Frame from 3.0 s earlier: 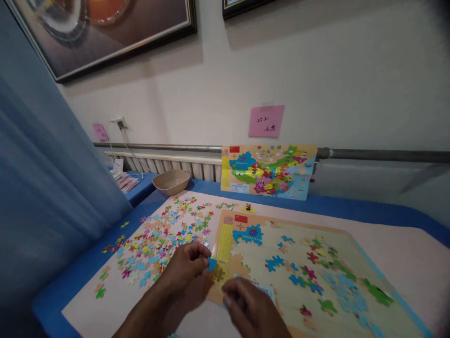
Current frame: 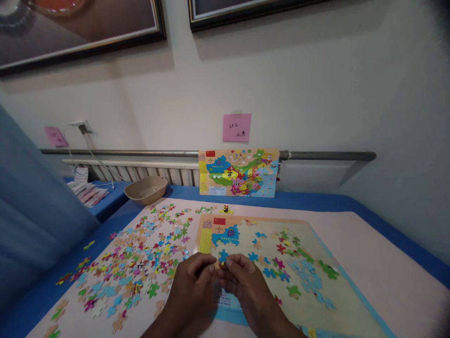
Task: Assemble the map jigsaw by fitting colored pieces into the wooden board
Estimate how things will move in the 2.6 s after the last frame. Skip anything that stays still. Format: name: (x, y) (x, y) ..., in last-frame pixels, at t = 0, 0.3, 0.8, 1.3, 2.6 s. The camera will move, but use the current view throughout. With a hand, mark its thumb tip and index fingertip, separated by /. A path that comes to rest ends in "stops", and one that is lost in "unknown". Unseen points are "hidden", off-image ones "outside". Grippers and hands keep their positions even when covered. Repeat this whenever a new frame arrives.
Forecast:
blue puzzle piece with yellow tip: (223, 258) (226, 256) (226, 255) (223, 261) (218, 269)
left hand: (217, 268)/(218, 265) (215, 281)/(228, 267) (211, 280)/(223, 263) (213, 275)/(216, 271) (210, 272)/(214, 281)
right hand: (224, 257)/(227, 263) (228, 255)/(229, 262) (230, 255)/(230, 262) (223, 258)/(226, 266) (217, 266)/(221, 274)

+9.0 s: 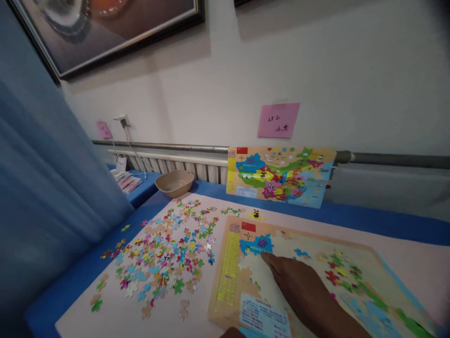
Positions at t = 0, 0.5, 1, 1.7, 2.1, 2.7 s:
right hand: (270, 260)/(265, 270) (270, 263)/(259, 262) (270, 263)/(258, 259) (274, 267)/(261, 264) (271, 256)/(261, 261) (274, 256)/(264, 260)

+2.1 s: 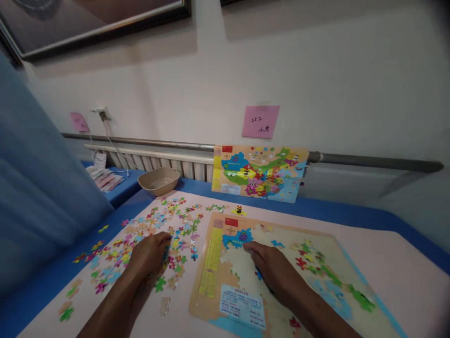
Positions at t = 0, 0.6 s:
left hand: (166, 238)/(171, 238) (169, 249)/(175, 253)

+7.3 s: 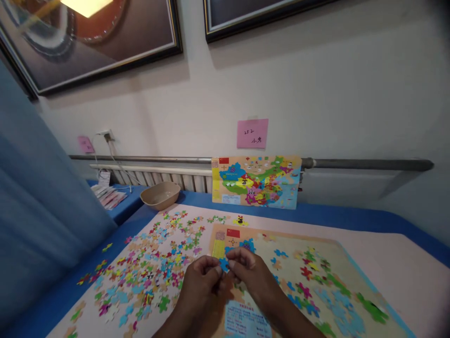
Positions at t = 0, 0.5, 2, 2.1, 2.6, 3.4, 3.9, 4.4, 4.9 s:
blue puzzle piece: (224, 266) (222, 277) (248, 282) (256, 284) (257, 290) stops
blue puzzle piece: hidden hidden hidden hidden hidden (275, 265) (254, 267) (246, 265) (236, 271)
right hand: (227, 262)/(224, 259) (297, 263)/(296, 268) (304, 306)/(298, 302) (299, 295)/(296, 292) (292, 285)/(287, 280) (282, 279)/(277, 272) (257, 268)/(255, 264) (249, 263)/(247, 261) (240, 270)/(238, 267)

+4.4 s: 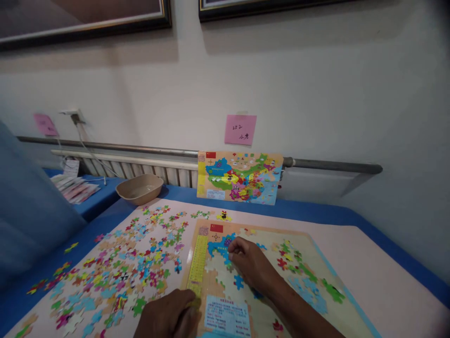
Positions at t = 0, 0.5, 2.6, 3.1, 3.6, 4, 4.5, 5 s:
blue puzzle piece: (229, 257) (219, 264) (228, 263) (228, 263) (227, 262) (228, 259) stops
left hand: (191, 303)/(197, 302) (196, 294)/(214, 265) unknown
right hand: (232, 256)/(230, 254) (224, 264)/(222, 261) unknown

